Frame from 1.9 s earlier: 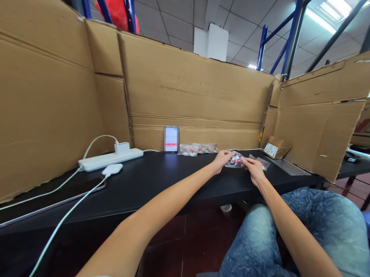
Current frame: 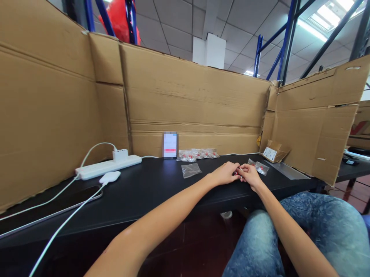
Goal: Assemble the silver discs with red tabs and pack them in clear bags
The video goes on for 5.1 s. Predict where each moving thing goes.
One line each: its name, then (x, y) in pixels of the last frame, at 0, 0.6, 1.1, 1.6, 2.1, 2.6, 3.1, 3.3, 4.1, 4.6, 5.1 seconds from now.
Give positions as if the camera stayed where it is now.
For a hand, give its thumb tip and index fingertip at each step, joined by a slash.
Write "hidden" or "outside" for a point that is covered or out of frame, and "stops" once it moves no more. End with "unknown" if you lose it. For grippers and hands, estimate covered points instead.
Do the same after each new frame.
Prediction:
silver disc: (238, 172) (237, 173) (236, 173) (236, 172) (235, 172) (233, 172) (231, 174) (226, 173) (224, 171) (224, 172) hidden
left hand: (241, 177)/(242, 172) (231, 173)/(229, 173) (225, 174)/(227, 175) (224, 173)/(226, 173) (227, 172)/(228, 173) (236, 169)/(231, 171) (233, 172)/(233, 168) (224, 171)/(227, 167) (225, 171)/(224, 171) (225, 171)/(224, 171) (228, 171)/(229, 171)
right hand: (234, 169)/(240, 171) (241, 171)/(239, 169) (239, 173)/(236, 174) (238, 172)/(237, 174) (232, 171)/(231, 170) (231, 172)/(231, 172) (234, 170)/(234, 172) (236, 170)/(235, 172) stops

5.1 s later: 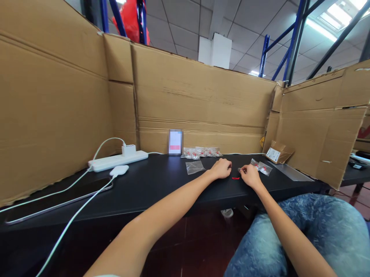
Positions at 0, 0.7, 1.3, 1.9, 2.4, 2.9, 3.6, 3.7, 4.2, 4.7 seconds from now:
silver disc: hidden hidden hidden hidden (223, 170) (225, 163) (231, 164) stops
silver disc: (240, 170) (236, 173) (236, 175) (231, 170) stops
red tab: hidden hidden (242, 166) (234, 175) (234, 177) (239, 170) stops
left hand: (230, 169)/(231, 170) (235, 172)/(233, 174) (232, 172)/(232, 174) (228, 166)/(226, 168) (221, 172)/(221, 170) (224, 163)/(226, 162) (232, 163)/(233, 164) stops
right hand: (241, 170)/(240, 172) (237, 174)/(237, 174) (245, 165)/(244, 171) (235, 175)/(236, 176) (233, 178)/(233, 177) (239, 167)/(239, 170) (238, 171)/(237, 170) (237, 172)/(236, 171) (240, 174)/(238, 169) (239, 172)/(239, 170)

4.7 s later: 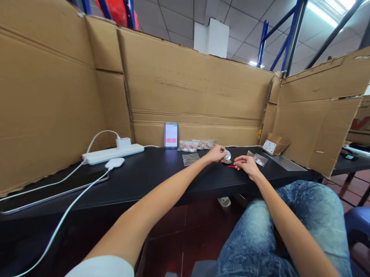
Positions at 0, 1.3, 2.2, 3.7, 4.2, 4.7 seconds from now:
silver disc: (227, 155) (230, 159) (232, 159) stops
left hand: (227, 154)/(228, 155) (231, 158)/(231, 159) (235, 160)/(235, 162) (237, 160)/(237, 162) (238, 162)/(239, 162) (234, 162)/(239, 161)

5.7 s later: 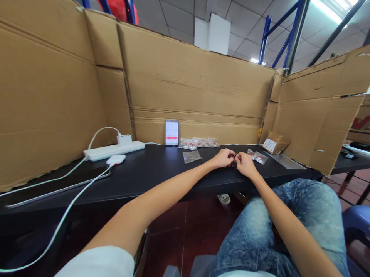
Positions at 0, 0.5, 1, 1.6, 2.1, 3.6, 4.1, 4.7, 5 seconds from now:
left hand: (232, 160)/(236, 161) (234, 159)/(238, 160) (235, 157)/(238, 155) (235, 158)/(238, 159) (235, 159)/(237, 160) (236, 159)/(235, 160) (239, 154)/(237, 155) (234, 154)/(235, 156) (229, 156)/(229, 153)
right hand: (237, 159)/(236, 160) (238, 157)/(236, 158) (239, 156)/(238, 158) (238, 157)/(237, 158) (237, 157)/(236, 158) (234, 155)/(233, 152) (235, 154)/(239, 155) stops

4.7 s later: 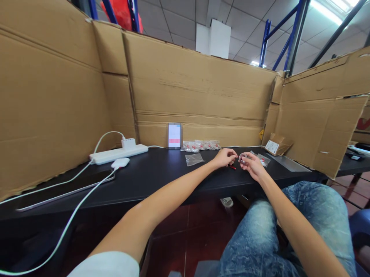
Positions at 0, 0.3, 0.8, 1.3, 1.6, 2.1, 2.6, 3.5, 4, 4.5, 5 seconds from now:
silver disc: (231, 163) (231, 163) (230, 160) (228, 156) (230, 157) (234, 158) (237, 159) (237, 159) (237, 159) (235, 159) (234, 160)
red tab: (233, 168) (233, 168) (233, 168) (233, 166) (237, 160) (238, 158) (241, 158) (239, 159) (239, 158) (238, 159) (235, 160)
left hand: (237, 156)/(237, 158) (231, 158)/(231, 155) (228, 161)/(229, 158) (225, 156)/(226, 155) (229, 157)/(230, 158) (235, 159)/(236, 162) (240, 158)/(239, 162) (239, 158)/(238, 162) (240, 158)/(238, 162) (238, 160)/(238, 162) (234, 163)/(234, 162)
right hand: (242, 157)/(243, 156) (243, 158)/(242, 156) (244, 161)/(241, 161) (233, 164)/(235, 165) (238, 160)/(236, 161) (239, 159)/(235, 157) (241, 159)/(238, 160) (241, 159)/(239, 160) (240, 159)/(238, 161) (239, 159)/(236, 162) (238, 160)/(234, 161)

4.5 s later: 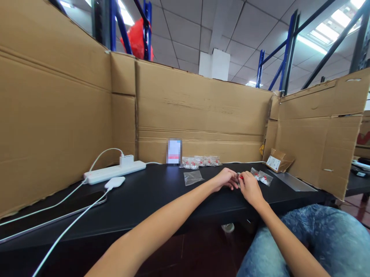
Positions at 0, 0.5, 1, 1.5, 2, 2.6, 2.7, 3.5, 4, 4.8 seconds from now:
silver disc: (238, 178) (236, 179) (235, 179) (238, 180) (238, 179) (239, 178) (238, 178) (239, 179) (247, 174) (246, 177)
left hand: (240, 179)/(240, 181) (236, 182)/(236, 181) (235, 182)/(235, 181) (240, 177)/(235, 180) (239, 177)/(235, 179) (240, 178)/(235, 180) (240, 178)/(236, 180) (240, 181)/(236, 182) (222, 171)/(222, 171) (237, 181)/(233, 178)
right hand: (242, 178)/(239, 181) (240, 179)/(236, 180) (235, 178)/(235, 178) (236, 176)/(239, 179) (239, 177)/(236, 176) (240, 175)/(237, 177) (240, 174)/(237, 177) (240, 175)/(237, 178) (248, 172)/(248, 173) (243, 176)/(244, 178)

